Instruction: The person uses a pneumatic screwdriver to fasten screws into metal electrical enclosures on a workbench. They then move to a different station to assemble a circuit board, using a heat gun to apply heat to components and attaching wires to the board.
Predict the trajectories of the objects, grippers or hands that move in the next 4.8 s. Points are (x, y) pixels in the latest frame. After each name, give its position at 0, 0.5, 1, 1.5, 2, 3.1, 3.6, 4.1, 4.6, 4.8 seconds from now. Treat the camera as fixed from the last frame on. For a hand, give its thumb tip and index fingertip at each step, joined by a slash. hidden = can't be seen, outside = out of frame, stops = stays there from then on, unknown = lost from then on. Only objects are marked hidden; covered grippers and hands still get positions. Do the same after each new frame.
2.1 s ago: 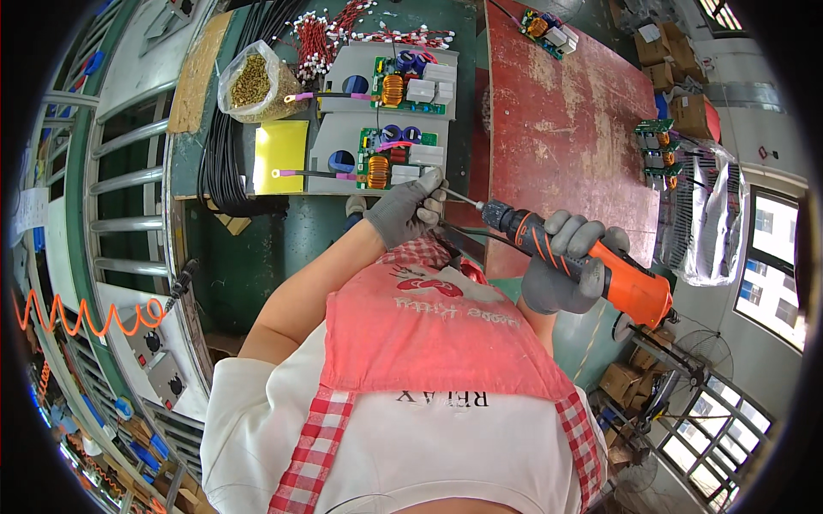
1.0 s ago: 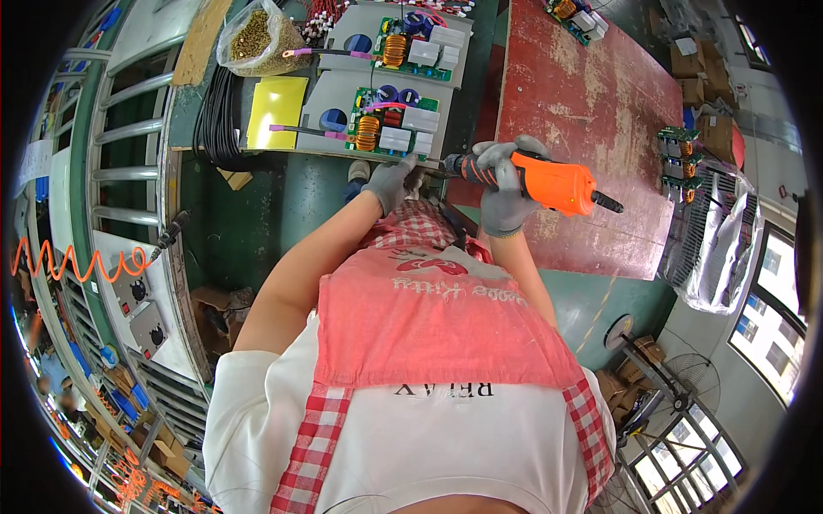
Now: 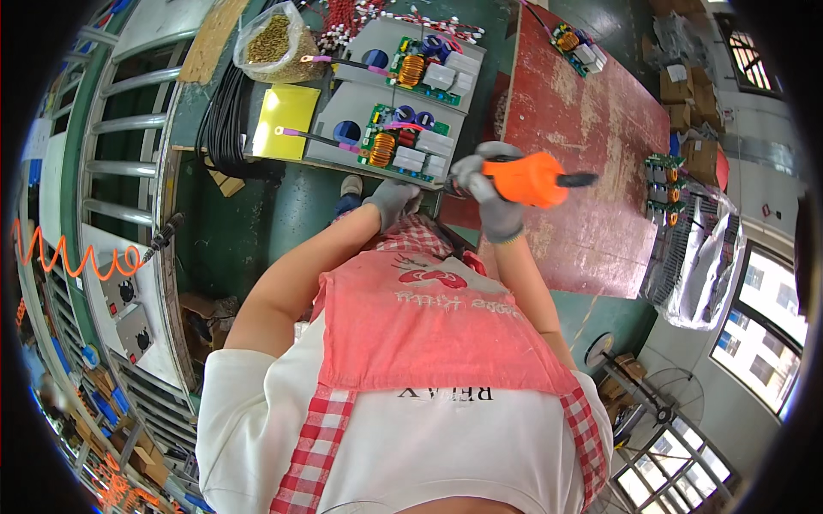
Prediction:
orange and black power screwdriver: (508, 180) (522, 216) (466, 188) (444, 173) (433, 155) (391, 154) (463, 155) (519, 216) (555, 195) (564, 187)
left hand: (413, 189)/(420, 191) (380, 163)/(391, 172) (356, 154)/(368, 168) (352, 157)/(358, 166) (350, 164)/(361, 180) (356, 170)/(361, 167) (349, 160)/(361, 167) (405, 135)/(412, 149) (418, 125)/(428, 133) (423, 122)/(436, 131)
right hand: (469, 181)/(478, 151) (515, 229)/(547, 173) (455, 198)/(484, 141) (440, 184)/(453, 120) (410, 153)/(423, 105) (354, 154)/(349, 135) (449, 157)/(479, 109) (529, 240)/(584, 197) (560, 207)/(606, 173) (572, 196)/(610, 166)

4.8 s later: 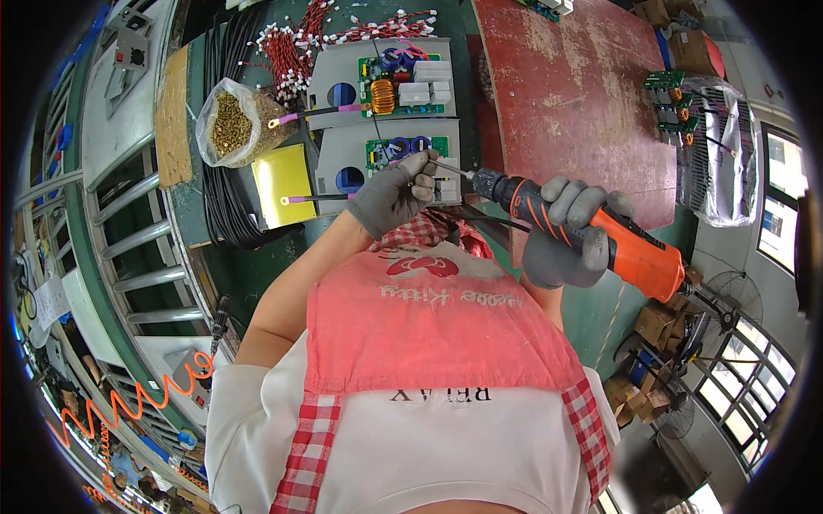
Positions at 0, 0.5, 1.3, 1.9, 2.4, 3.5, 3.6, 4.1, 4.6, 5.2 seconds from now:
orange and black power screwdriver: (579, 229) (546, 157) (500, 107) (565, 209) (556, 195) outside outside (401, 6) outside (605, 187)
left hand: (419, 155)/(435, 158) (379, 156)/(397, 150) (383, 145)/(393, 142) (383, 130)/(397, 136) (375, 127)/(392, 131) (376, 82)/(366, 55) (377, 81)/(366, 58) (378, 79)/(369, 60) (377, 75)/(368, 54) (362, 95)/(376, 84)
right hand: (588, 237)/(623, 193) (522, 140)/(544, 120) (462, 117)/(471, 92) (544, 219)/(582, 164) (549, 225)/(581, 157) outside outside (371, 12)/outside (352, 6)/outside (620, 203)/(665, 155)

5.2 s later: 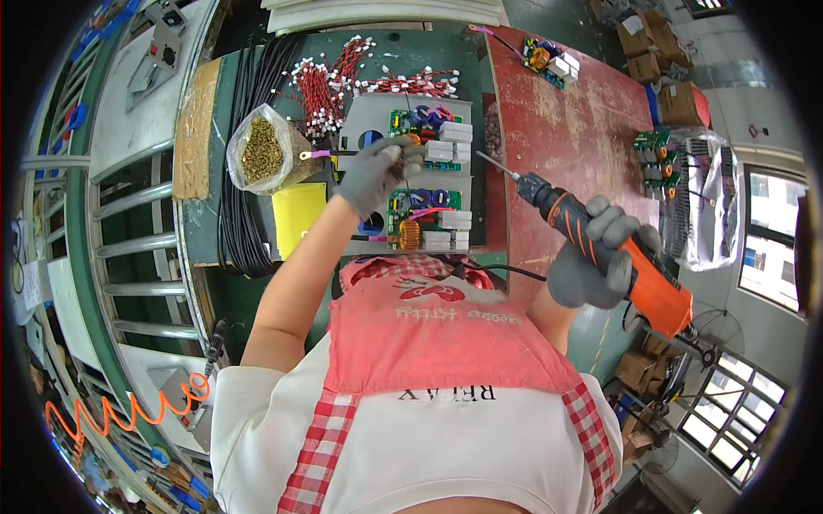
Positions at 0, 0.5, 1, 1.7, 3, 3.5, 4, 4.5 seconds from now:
orange and black power screwdriver: (604, 245) (592, 280) (589, 274) (557, 197) (522, 140) (558, 222) (514, 227) (504, 219)
left hand: (396, 148)/(408, 139) (435, 171)/(447, 188) (433, 174)/(449, 180) (434, 208)/(446, 203) (383, 170)/(381, 164) (372, 185)/(386, 173) (365, 184)/(381, 197) (371, 181)/(382, 198)
right hand: (615, 257)/(649, 221) (597, 295)/(636, 260) (594, 285)/(632, 252) (536, 180)/(558, 161) (495, 141)/(506, 123) (552, 227)/(579, 186) (506, 241)/(522, 189) (492, 232)/(500, 180)

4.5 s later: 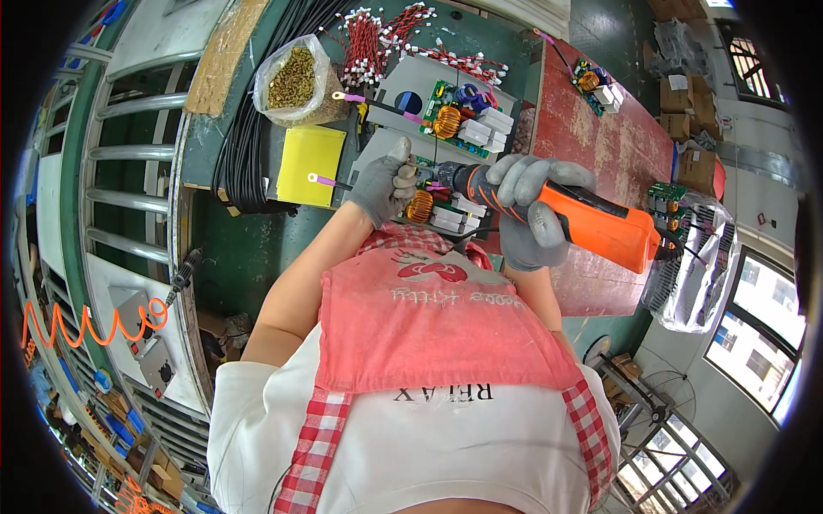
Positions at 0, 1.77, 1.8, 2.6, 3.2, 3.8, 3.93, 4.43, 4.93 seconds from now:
orange and black power screwdriver: (553, 206) (508, 120) (509, 118) (478, 87) (523, 139) (596, 270) (603, 272) (639, 194) (599, 118)
left hand: (400, 140)/(407, 161) (383, 166)/(392, 161) (381, 166)/(391, 161) (385, 158)/(389, 160) (383, 154)/(395, 155) (439, 161)/(450, 169) (447, 163)/(458, 170) (461, 154)/(472, 156) (359, 135)/(367, 139)
right hand: (535, 215)/(562, 166) (491, 108)/(509, 87) (491, 108)/(509, 87) (453, 92)/(459, 74) (510, 120)/(525, 92) (586, 272)/(623, 241) (593, 277)/(629, 249) (620, 175)/(644, 160) (574, 101)/(590, 95)

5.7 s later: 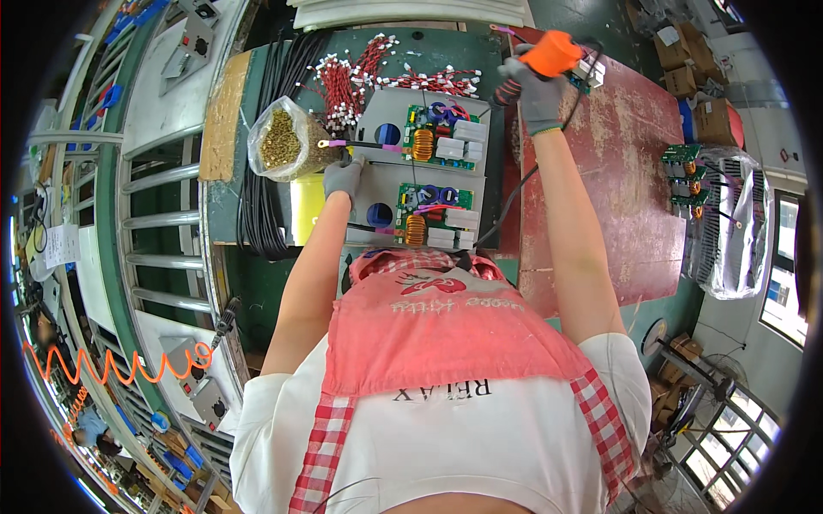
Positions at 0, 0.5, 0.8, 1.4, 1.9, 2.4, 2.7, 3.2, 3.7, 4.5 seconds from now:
orange and black power screwdriver: (534, 67) (611, 233) (574, 231) (557, 257) stops
black cable with pink-sleeved ring terminal: (360, 227) (360, 227) (360, 227) (371, 222) (366, 210) (365, 220) stops
black cable with pink-sleeved ring terminal: (365, 144) (365, 144) (365, 144) (365, 144) (365, 144) (376, 130) (383, 137) (375, 139) stops
left hand: (359, 160)/(351, 168) (282, 165)/(287, 154) (296, 229)/(298, 223) (365, 221)/(373, 222) (364, 216)/(373, 222) (365, 217)/(373, 223) (362, 219)/(367, 225) (336, 104)/(329, 104) (329, 101)/(319, 102) (335, 98)/(325, 104)
right hand: (514, 63)/(519, 56) (636, 240)/(627, 235) (565, 219)/(560, 214) (350, 225)/(372, 227) (349, 187)/(365, 179) (367, 126)/(370, 133) (374, 132)/(381, 131) (419, 67)/(428, 67) (432, 82)/(431, 77) (435, 37)/(436, 33)

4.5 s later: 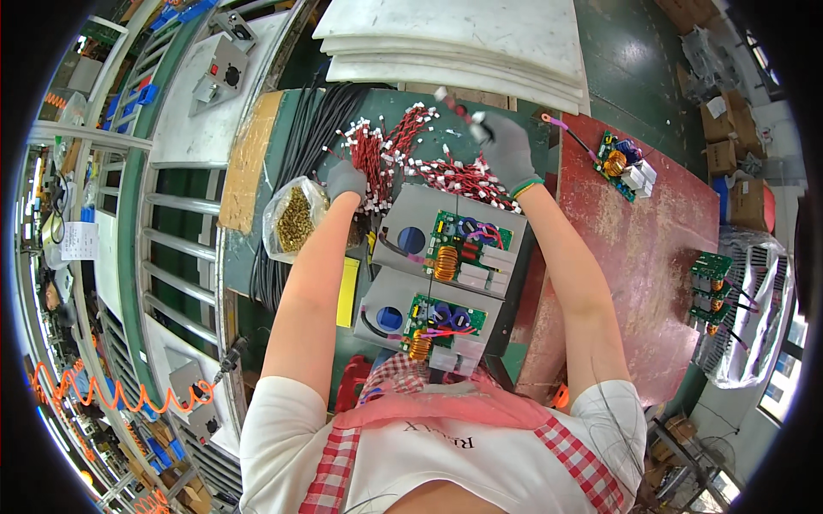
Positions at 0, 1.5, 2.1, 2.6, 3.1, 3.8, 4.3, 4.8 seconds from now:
pair of red twisted wires with white plugs: hidden (350, 296) (323, 320) (320, 319) (322, 318) (314, 321) (309, 335) (311, 336)
red-black twisted wire with white plugs: (460, 112) (359, 272) hidden hidden hidden hidden hidden hidden
red-black twisted wire with white plugs: hidden hidden (347, 347) (346, 345) (346, 343) (367, 342) hidden hidden
left hand: (361, 170)/(351, 174) (358, 318)/(370, 317) (333, 334)/(345, 337) (330, 335)/(343, 335) (333, 333)/(344, 333) (326, 336)/(336, 332) (322, 352)/(331, 348) (324, 354)/(331, 349)
right hand: (474, 128)/(476, 121) (387, 351)/(392, 328) (457, 224)/(458, 218) (417, 250)/(402, 240) (428, 236)/(415, 224) (367, 339)/(371, 326) (432, 311)/(437, 305) (432, 311)/(439, 302)

